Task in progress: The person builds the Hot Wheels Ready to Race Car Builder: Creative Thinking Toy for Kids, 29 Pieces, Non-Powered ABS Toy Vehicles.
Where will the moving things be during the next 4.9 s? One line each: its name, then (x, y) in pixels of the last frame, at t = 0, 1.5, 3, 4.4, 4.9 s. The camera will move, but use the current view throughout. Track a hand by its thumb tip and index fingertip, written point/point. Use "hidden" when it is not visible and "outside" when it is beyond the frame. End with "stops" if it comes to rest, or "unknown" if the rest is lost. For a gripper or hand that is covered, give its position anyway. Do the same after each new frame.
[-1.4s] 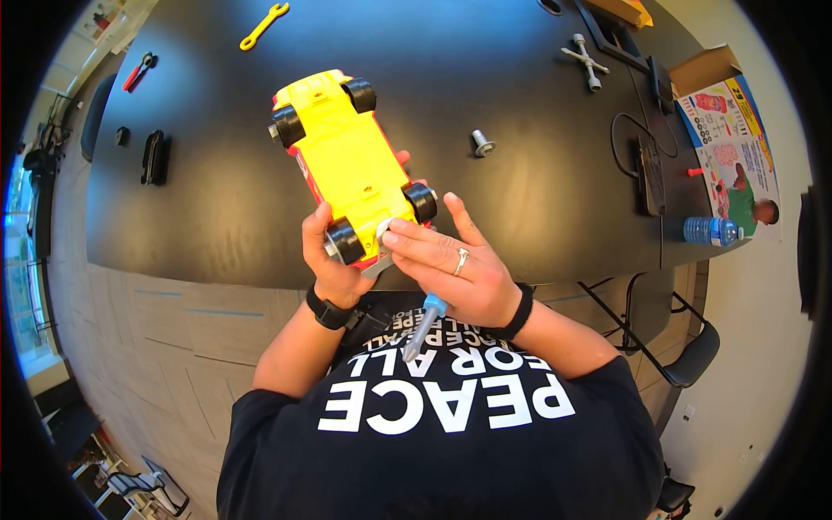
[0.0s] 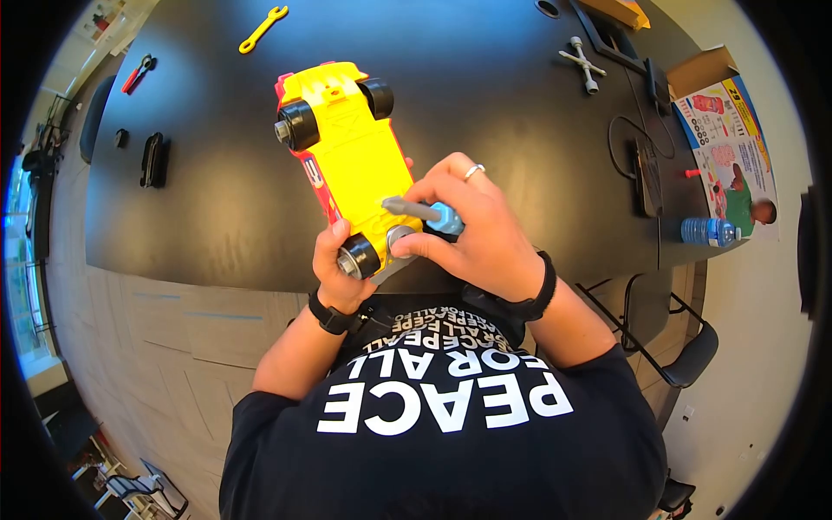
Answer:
red and yellow toy car: (346, 169) (335, 165) (338, 169) (414, 118) (415, 118)
blue-handled toy screwdriver: (430, 214) (476, 243) (471, 251) (539, 152) (521, 145)
left hand: (336, 214)/(377, 155) (370, 239)/(354, 168) (381, 252)/(355, 175) (359, 156)/(400, 77) (368, 149)/(402, 70)
right hand: (403, 245)/(411, 211) (472, 250)/(482, 193) (466, 259)/(475, 230) (529, 155)/(539, 153) (509, 137)/(528, 138)

